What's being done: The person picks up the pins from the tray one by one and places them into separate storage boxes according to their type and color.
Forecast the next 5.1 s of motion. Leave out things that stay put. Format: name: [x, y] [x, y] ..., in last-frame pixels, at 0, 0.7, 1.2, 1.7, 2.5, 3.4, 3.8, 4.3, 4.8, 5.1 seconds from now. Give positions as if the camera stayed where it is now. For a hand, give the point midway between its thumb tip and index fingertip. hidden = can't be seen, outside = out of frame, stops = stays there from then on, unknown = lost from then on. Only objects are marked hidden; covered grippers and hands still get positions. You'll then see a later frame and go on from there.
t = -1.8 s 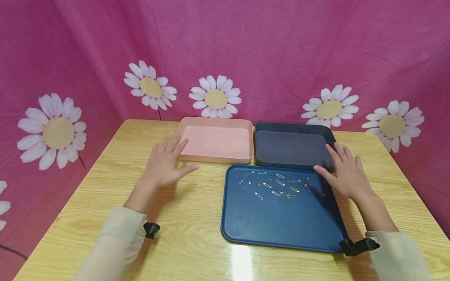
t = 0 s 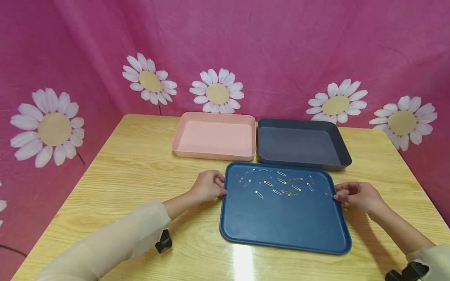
blue flat tray: [283, 205] [262, 204] [251, 202] [250, 202] [256, 203] stops
gold safety pin: [292, 194] [292, 194] [292, 194] [292, 194] [292, 194] [292, 194] [282, 194] [268, 195] stops
left hand: [228, 185] [210, 185] [200, 184] [200, 183] [205, 184] [178, 132] [179, 128] [183, 132] [182, 134] [182, 136]
right hand: [333, 191] [313, 189] [304, 188] [303, 189] [309, 189] [287, 180] [272, 189] [269, 191] stops

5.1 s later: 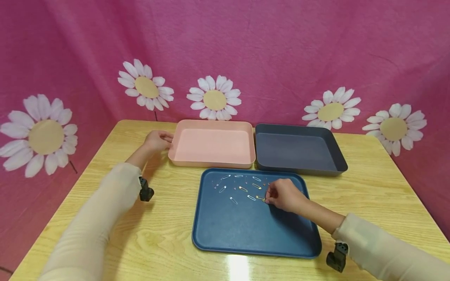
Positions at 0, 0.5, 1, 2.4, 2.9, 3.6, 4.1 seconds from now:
gold safety pin: [266, 201] [267, 200] [267, 192] [245, 151] [235, 138] [229, 130] [229, 138]
right hand: [268, 198] [268, 198] [269, 191] [249, 152] [240, 140] [233, 131] [238, 131]

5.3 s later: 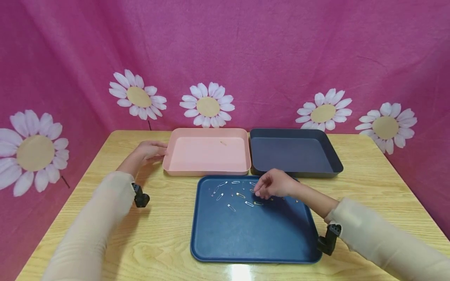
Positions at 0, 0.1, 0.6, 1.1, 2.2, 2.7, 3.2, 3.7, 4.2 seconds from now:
gold safety pin: [258, 204] [258, 204] [257, 203] [256, 203] [246, 182] [239, 163] [231, 150] [221, 141] [219, 140]
right hand: [257, 191] [258, 195] [258, 199] [259, 200] [250, 183] [243, 164] [237, 150] [225, 142] [222, 141]

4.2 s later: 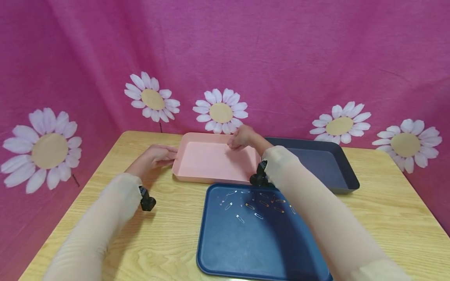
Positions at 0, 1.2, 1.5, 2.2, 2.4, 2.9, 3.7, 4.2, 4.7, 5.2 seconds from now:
gold safety pin: [250, 206] [250, 206] [250, 206] [250, 204] [250, 205] [251, 205] [249, 184] [246, 165] [237, 149] [232, 145]
right hand: [232, 147] [251, 185] [255, 200] [253, 203] [253, 203] [254, 204] [253, 184] [250, 166] [241, 150] [234, 144]

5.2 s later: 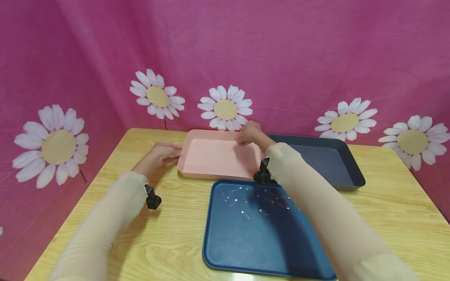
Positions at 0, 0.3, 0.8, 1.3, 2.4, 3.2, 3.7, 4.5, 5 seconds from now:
gold safety pin: [268, 200] [268, 200] [268, 200] [268, 200] [269, 199] [267, 201] [267, 200] [256, 183] [249, 160]
right hand: [238, 141] [237, 142] [252, 150] [268, 164] [272, 197] [273, 199] [273, 201] [261, 184] [251, 162]

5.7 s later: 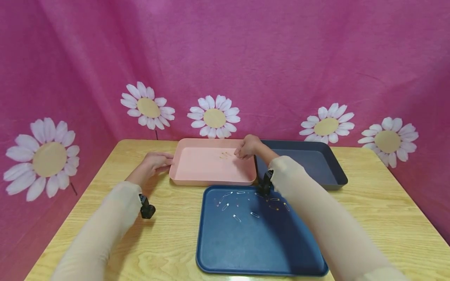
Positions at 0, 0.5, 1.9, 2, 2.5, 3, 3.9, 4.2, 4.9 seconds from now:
gold safety pin: [274, 208] [274, 208] [274, 208] [274, 208] [274, 208] [272, 208] [259, 194] [250, 183] [239, 164]
right hand: [239, 156] [238, 154] [269, 187] [272, 193] [275, 204] [278, 207] [263, 193] [256, 184] [243, 164]

